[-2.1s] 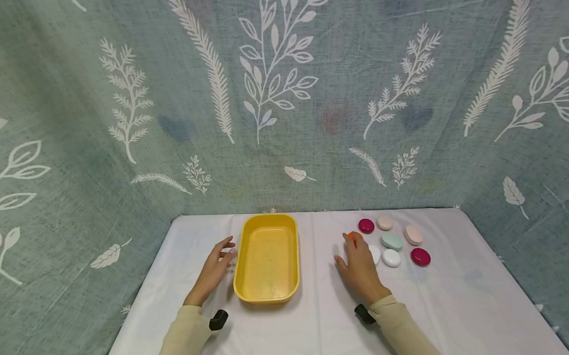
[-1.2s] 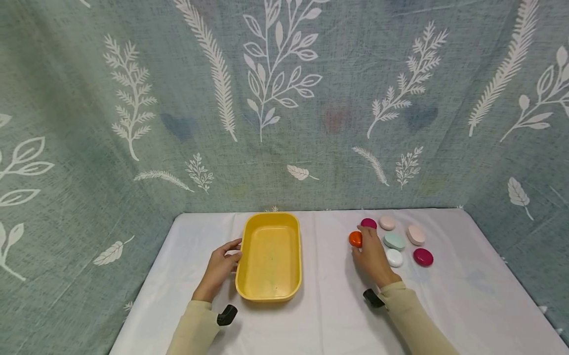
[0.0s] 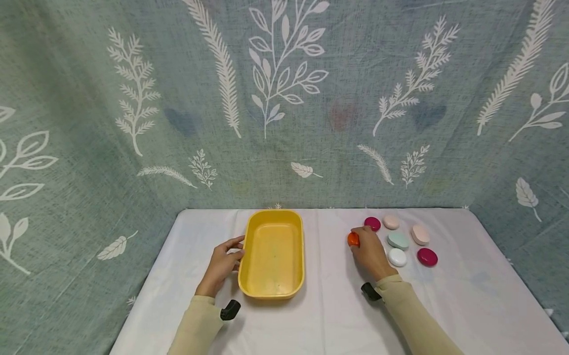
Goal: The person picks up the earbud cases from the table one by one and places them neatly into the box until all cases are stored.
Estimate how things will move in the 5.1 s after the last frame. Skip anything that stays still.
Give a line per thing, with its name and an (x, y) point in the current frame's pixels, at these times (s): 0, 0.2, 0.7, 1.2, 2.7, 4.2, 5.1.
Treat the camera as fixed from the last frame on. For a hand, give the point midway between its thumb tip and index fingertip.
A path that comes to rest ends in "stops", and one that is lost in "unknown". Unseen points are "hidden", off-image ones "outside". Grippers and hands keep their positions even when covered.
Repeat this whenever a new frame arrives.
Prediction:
orange round earbud case: (354, 240) (349, 238) (330, 232) (315, 231) (281, 227) (262, 232) (262, 234)
right hand: (346, 241) (341, 239) (322, 234) (305, 233) (269, 228) (259, 230) (280, 227)

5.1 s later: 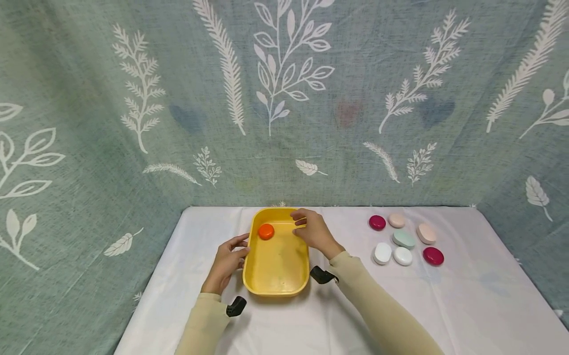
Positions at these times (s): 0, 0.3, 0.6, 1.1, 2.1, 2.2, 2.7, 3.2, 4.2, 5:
white oval earbud case: (382, 253) (382, 253) (382, 253) (382, 253) (382, 253) (382, 253) (383, 252) (377, 254) (361, 249) (330, 236)
right hand: (285, 225) (296, 225) (315, 229) (344, 239) (374, 249) (376, 250) (376, 254) (370, 257) (352, 252) (322, 238)

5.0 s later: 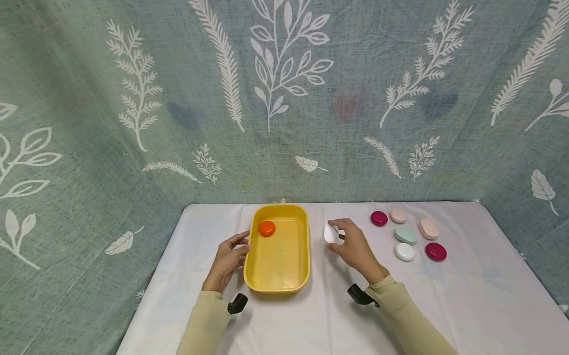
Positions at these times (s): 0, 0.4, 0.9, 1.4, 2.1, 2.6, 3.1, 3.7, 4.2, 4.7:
white oval earbud case: (331, 233) (315, 228) (301, 224) (292, 223) (285, 223) (283, 224) stops
right hand: (322, 235) (306, 229) (290, 225) (281, 224) (275, 225) (272, 226) (275, 223) (306, 222) (339, 234) (364, 242)

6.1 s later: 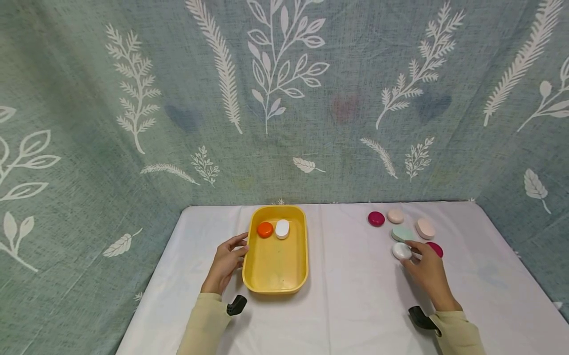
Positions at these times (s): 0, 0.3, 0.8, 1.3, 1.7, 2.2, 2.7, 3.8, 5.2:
white round earbud case: (402, 250) (401, 251) (397, 253) (385, 253) (367, 251) (344, 245) (323, 241) (286, 235) (267, 239)
right hand: (400, 255) (397, 255) (390, 256) (379, 256) (362, 254) (336, 248) (314, 243) (277, 237) (257, 243)

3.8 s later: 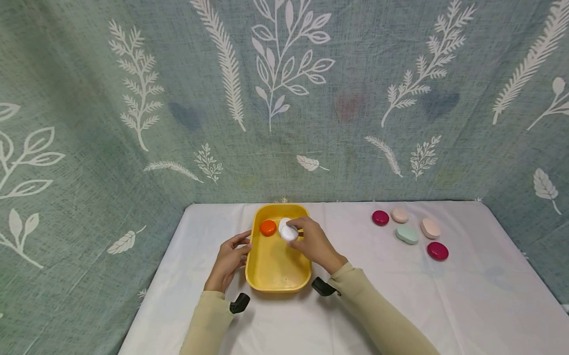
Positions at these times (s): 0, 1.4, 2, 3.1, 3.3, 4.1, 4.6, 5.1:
white round earbud case: (290, 234) (270, 237) (267, 244) stops
right hand: (280, 236) (260, 241) (265, 237) (358, 231) (369, 233) (378, 225) (379, 221) (372, 222)

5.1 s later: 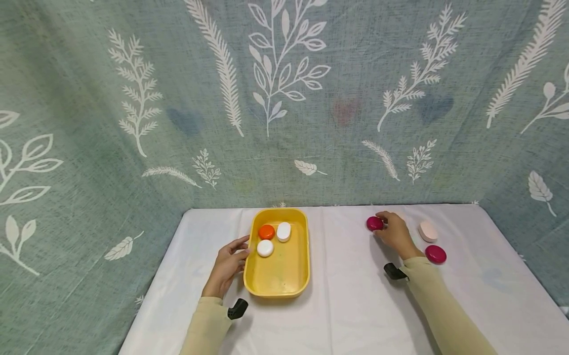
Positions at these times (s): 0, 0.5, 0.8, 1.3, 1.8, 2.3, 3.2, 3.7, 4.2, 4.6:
magenta round earbud case: (374, 224) (368, 230) (361, 234) (346, 232) (328, 232) (309, 232) (289, 239) (283, 242) stops
right hand: (370, 225) (359, 233) (352, 235) (336, 233) (318, 234) (298, 234) (277, 241) (272, 245) stops

